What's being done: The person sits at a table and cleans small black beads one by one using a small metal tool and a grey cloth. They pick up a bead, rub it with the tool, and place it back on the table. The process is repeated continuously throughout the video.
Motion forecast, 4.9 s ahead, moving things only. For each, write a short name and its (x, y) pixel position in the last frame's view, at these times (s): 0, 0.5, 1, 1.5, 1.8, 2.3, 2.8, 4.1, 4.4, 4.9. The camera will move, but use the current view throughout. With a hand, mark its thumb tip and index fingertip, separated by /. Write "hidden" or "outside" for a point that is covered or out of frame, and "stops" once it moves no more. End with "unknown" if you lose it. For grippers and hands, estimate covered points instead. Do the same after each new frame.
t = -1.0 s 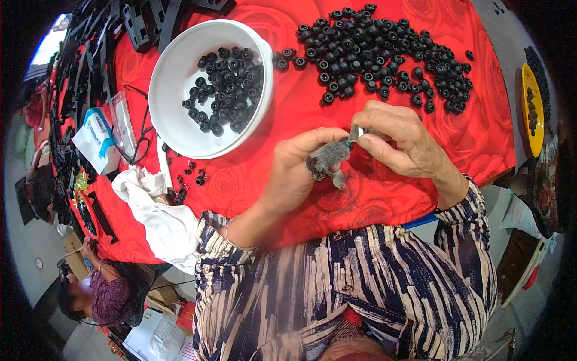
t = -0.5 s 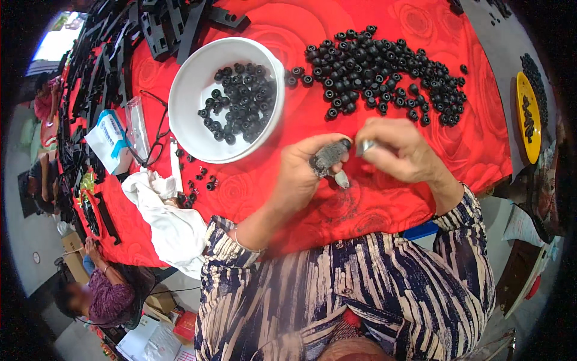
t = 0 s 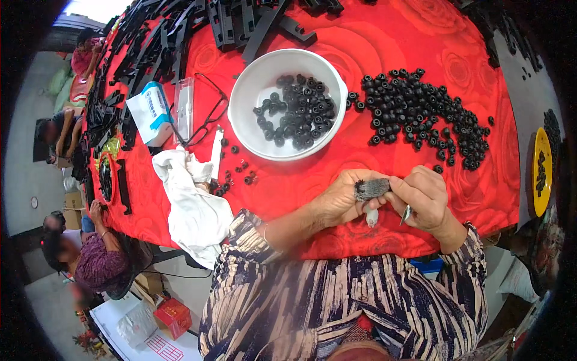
small metal blade tool: (407, 213) (424, 170) (415, 168) (411, 165) (407, 163) (421, 155) (414, 151) (414, 188) (416, 203) (415, 203)
small black bead: hidden hidden hidden hidden hidden hidden (379, 170) (386, 183) (392, 187) (392, 187)
left hand: (378, 181)/(390, 182) (319, 142)/(314, 114) (384, 146)/(382, 107) (387, 116)/(365, 77) (375, 104)/(352, 69) (400, 132)/(400, 84) (367, 169)/(370, 154) (379, 178)/(389, 182) (379, 180)/(392, 177) (381, 185)/(395, 184)
right hand: (388, 196)/(394, 182) (409, 156)/(416, 154) (404, 156)/(411, 154) (401, 155)/(408, 151) (395, 154)/(403, 150) (407, 146)/(412, 141) (408, 146)/(413, 139) (389, 193)/(388, 177) (391, 195)/(393, 176) (390, 196)/(392, 177)

